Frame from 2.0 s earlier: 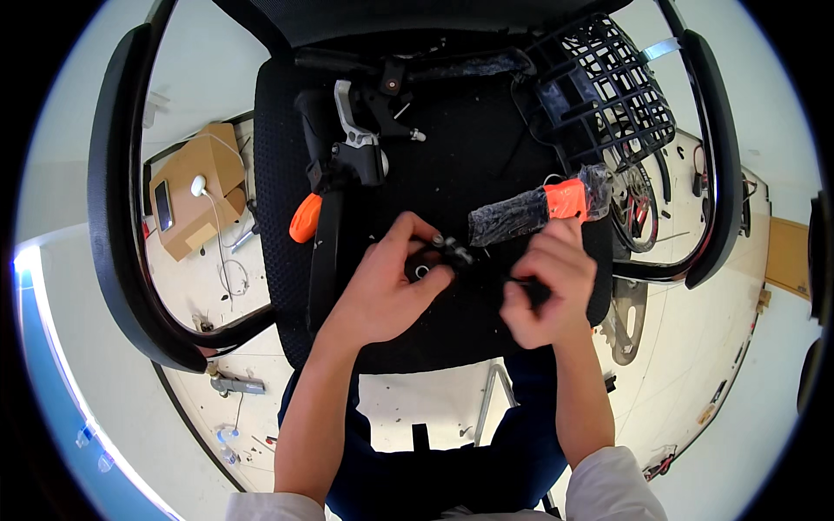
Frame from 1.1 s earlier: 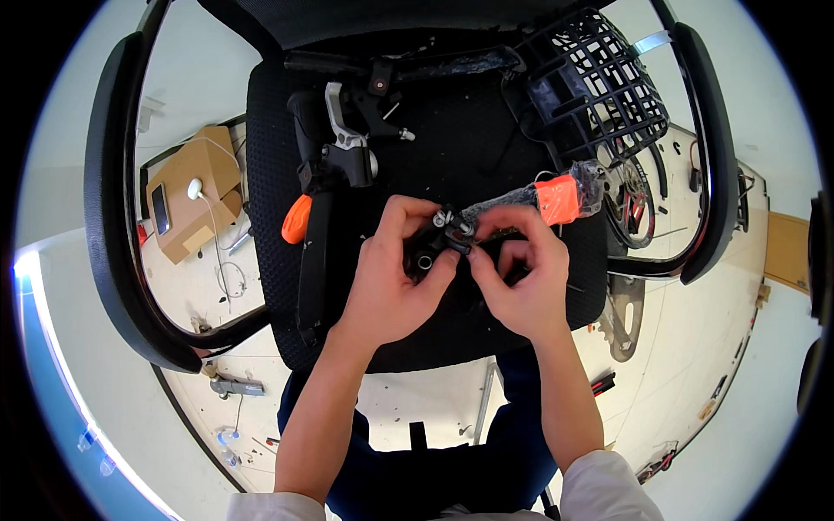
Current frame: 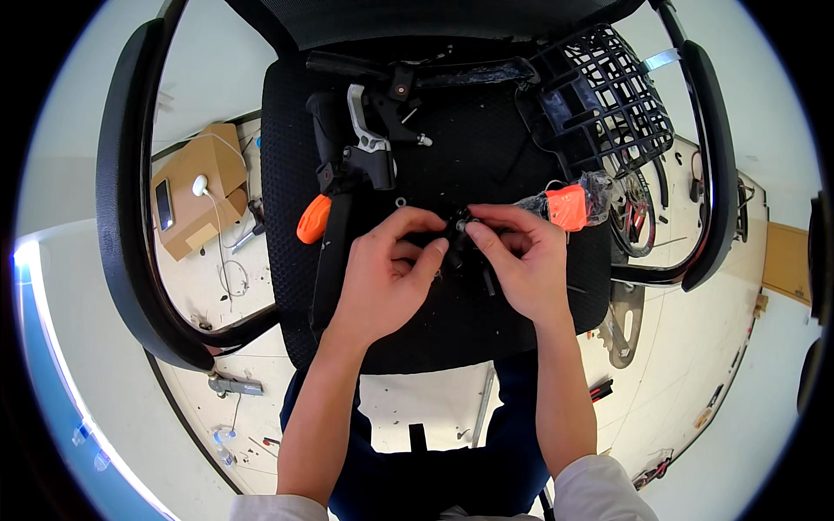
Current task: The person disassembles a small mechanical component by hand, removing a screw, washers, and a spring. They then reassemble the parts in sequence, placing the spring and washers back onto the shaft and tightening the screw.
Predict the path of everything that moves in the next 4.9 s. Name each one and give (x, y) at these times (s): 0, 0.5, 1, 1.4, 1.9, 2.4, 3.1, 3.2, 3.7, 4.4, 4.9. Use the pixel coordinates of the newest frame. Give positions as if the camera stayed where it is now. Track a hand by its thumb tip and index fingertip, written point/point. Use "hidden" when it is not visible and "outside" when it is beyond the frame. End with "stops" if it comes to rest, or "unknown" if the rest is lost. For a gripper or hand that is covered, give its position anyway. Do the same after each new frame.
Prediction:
black brake caliper with bracket: (450, 238) (455, 248) (458, 230) (430, 228) (421, 234) (418, 243) (410, 246) (408, 248) (413, 254) (421, 257) (439, 254)
large black hex key: (490, 276) (488, 267) (479, 269) (485, 249) (467, 273) (453, 282) (433, 285) (432, 285) (457, 289) (474, 270) (476, 284)
left hand: (444, 249)/(438, 227) (446, 245)/(445, 228) (453, 249)/(441, 209) (441, 241)/(419, 183) (421, 202)/(417, 196) (422, 210)/(415, 200) (414, 230)/(416, 229) (413, 232)/(417, 228) (437, 236)/(416, 232) (423, 274)/(413, 229) (418, 250)/(408, 212)
right hand: (472, 232)/(475, 214) (473, 222)/(471, 212) (467, 230)/(478, 191) (490, 246)/(484, 238) (473, 261)/(473, 277) (453, 280)/(457, 281) (438, 290)/(441, 285) (436, 291)/(440, 287) (456, 284)/(462, 291) (473, 273)/(472, 274) (442, 282)/(446, 229)

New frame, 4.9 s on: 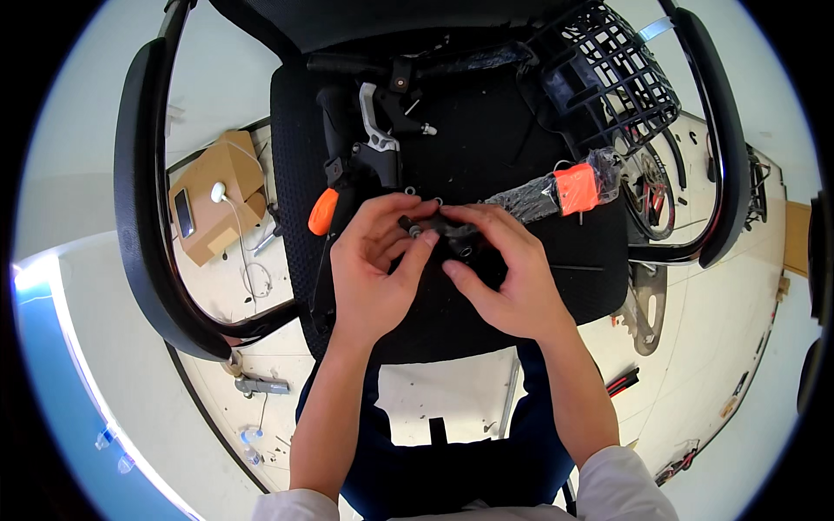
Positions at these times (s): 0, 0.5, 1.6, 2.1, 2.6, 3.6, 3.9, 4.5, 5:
black brake caliper with bracket: (450, 240) (506, 201) (502, 208) (492, 198) (455, 203) (457, 194) (456, 199) (452, 197) (448, 199)
large black hex key: (487, 267) hidden hidden hidden (484, 251) (490, 226) (494, 228) (478, 228) (486, 276)
left hand: (429, 237)/(417, 200) (461, 231)/(460, 224) (460, 271)/(474, 210) (472, 235)/(483, 233) (434, 214)/(451, 229) (456, 218)/(469, 229) (460, 223)/(471, 225) (449, 217)/(462, 233) (449, 223)/(462, 228)
right hand: (453, 267)/(454, 214) (527, 219)/(508, 170) (502, 215)/(507, 179) (489, 205)/(493, 179) (478, 255)/(484, 236) (497, 232)/(484, 239) (494, 231)/(485, 236) (480, 229)/(478, 240) (480, 218)/(489, 262)

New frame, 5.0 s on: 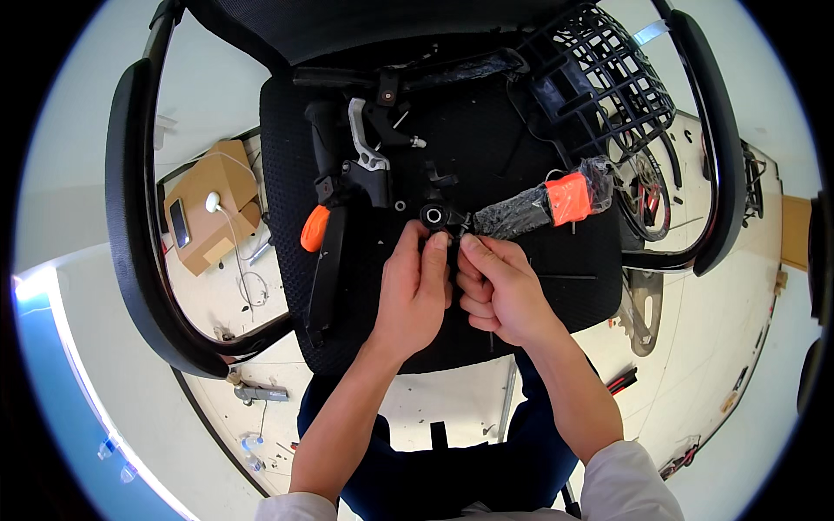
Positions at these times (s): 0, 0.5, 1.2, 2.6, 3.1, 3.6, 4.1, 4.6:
black brake caliper with bracket: (438, 212) (433, 216) (432, 217) (396, 229) (401, 227) (407, 232) (422, 227) (428, 237)
large black hex key: (477, 289) (459, 246) (477, 300) (435, 255) (438, 255) (435, 257) (440, 241) (451, 257)
left hand: (439, 236)/(452, 241) (436, 234)/(446, 254) (436, 244)/(440, 248) (413, 185)/(413, 214) (410, 185)/(411, 220) (407, 184)/(412, 217) (398, 197)/(418, 214) (409, 211)/(451, 230)
right hand: (470, 231)/(479, 274) (459, 250)/(465, 269) (471, 234)/(493, 278) (432, 258)/(443, 290) (435, 262)/(443, 275) (426, 264)/(437, 271) (439, 240)/(440, 271) (440, 258)/(447, 259)

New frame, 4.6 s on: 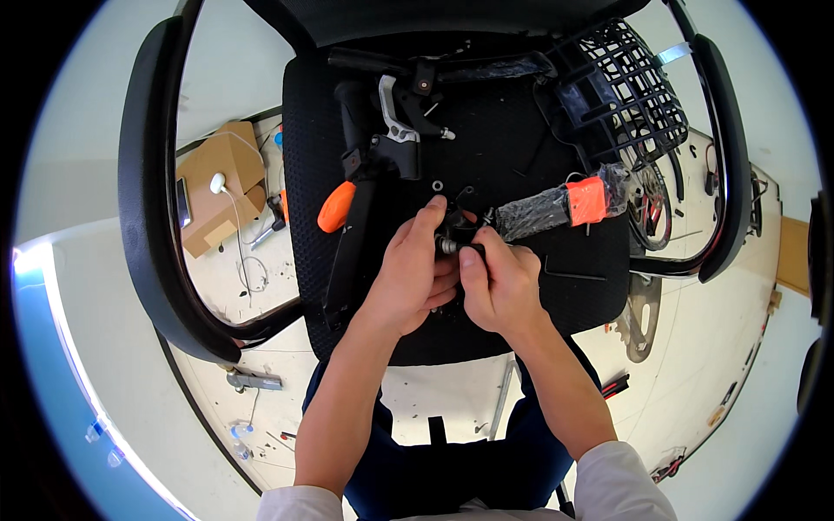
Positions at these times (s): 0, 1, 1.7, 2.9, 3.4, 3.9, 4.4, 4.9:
black brake caliper with bracket: (451, 228) (464, 218) (462, 215) (459, 224) (456, 216) (463, 223) (476, 235) (476, 229)
large black hex key: (474, 249) (486, 278) (495, 310) (478, 254) (484, 286) (499, 315) (496, 297) (500, 282)
left hand: (434, 201)/(473, 222) (446, 191)/(470, 191) (456, 224)/(439, 181) (437, 189)/(473, 207) (433, 193)/(455, 180) (463, 239)/(443, 181) (456, 214)/(473, 210) (455, 203)/(483, 203)
right hand: (463, 249)/(470, 250) (494, 255)/(512, 290) (485, 260)/(508, 295) (477, 262)/(473, 278) (490, 259)/(511, 297) (489, 265)/(514, 301) (485, 267)/(485, 297) (484, 285)/(486, 292)

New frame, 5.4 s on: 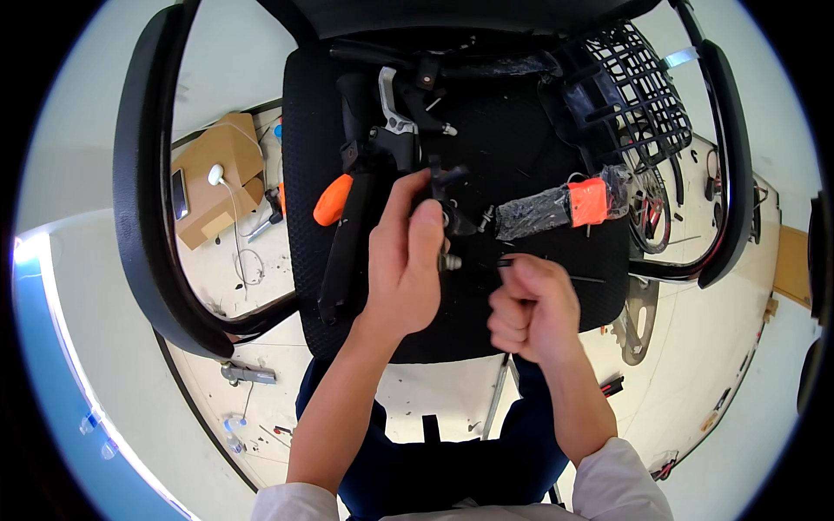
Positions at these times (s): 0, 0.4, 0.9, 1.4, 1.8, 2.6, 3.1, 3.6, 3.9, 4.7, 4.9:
black brake caliper with bracket: (450, 215) (473, 245) (478, 232) (476, 227) (464, 250) (479, 276) (467, 242) (477, 229) (480, 235) stops
large black hex key: (507, 266) (508, 330) (504, 328) (490, 277) (500, 337) (509, 345) (494, 284) (520, 264) (523, 265) (537, 242) (541, 240)
left hand: (426, 197)/(443, 177) (469, 265)/(450, 194) (476, 236)/(468, 203) (453, 198)/(482, 202) (449, 263)/(442, 196) (492, 299)/(467, 218) (456, 216)/(484, 236) (452, 214)/(468, 199) (465, 212)/(473, 216) (470, 252)/(471, 231) (465, 249)/(464, 231)
right hand: (523, 256)/(536, 295) (493, 274)/(522, 309) (491, 275)/(511, 312) (489, 283)/(480, 289) (493, 277)/(516, 317) (493, 287)/(517, 322) (490, 289)/(497, 300) (481, 271)/(479, 268) (481, 276)/(483, 265) (493, 254)/(493, 231) (496, 252)/(496, 231)

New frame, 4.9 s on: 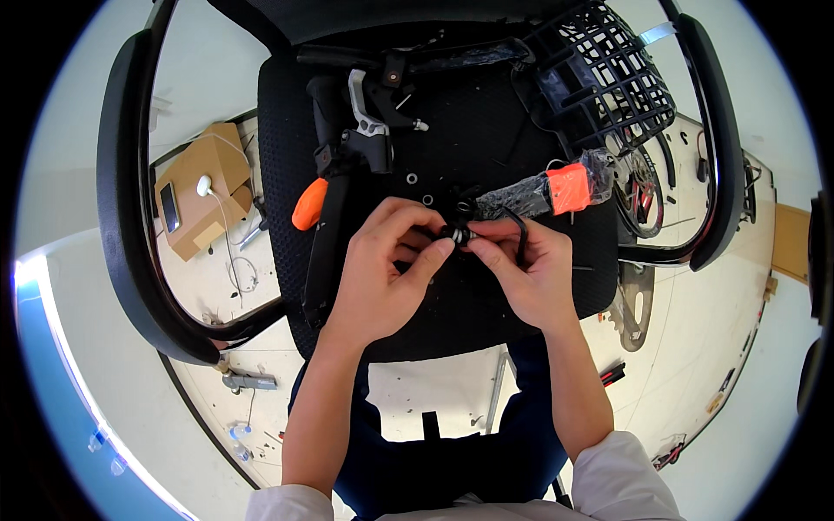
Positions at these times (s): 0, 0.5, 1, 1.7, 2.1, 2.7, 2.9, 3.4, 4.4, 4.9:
black brake caliper with bracket: (460, 229) (464, 230) (460, 226) (467, 213) (460, 207) (454, 217) (449, 221) (421, 204) (455, 218) (457, 218)
large black hex key: (521, 232) (506, 224) (507, 279) (508, 281) (506, 278) (482, 232) (482, 237) (492, 229) (494, 308) (474, 247)
left hand: (442, 246)/(440, 227) (455, 242)/(455, 233) (443, 230)/(449, 225) (455, 234)/(451, 226) (448, 220)/(450, 230) (424, 209)/(436, 251) (419, 210)/(431, 257) (399, 200)/(415, 241) (442, 238)/(436, 252) (426, 219)/(436, 261)
right hand: (475, 246)/(474, 225) (481, 229)/(478, 237) (516, 232)/(529, 267) (503, 228)/(523, 260) (500, 223)/(519, 253) (476, 236)/(475, 260) (472, 242)/(476, 250) (498, 225)/(512, 262) (486, 247)/(504, 283) (473, 240)/(472, 271)

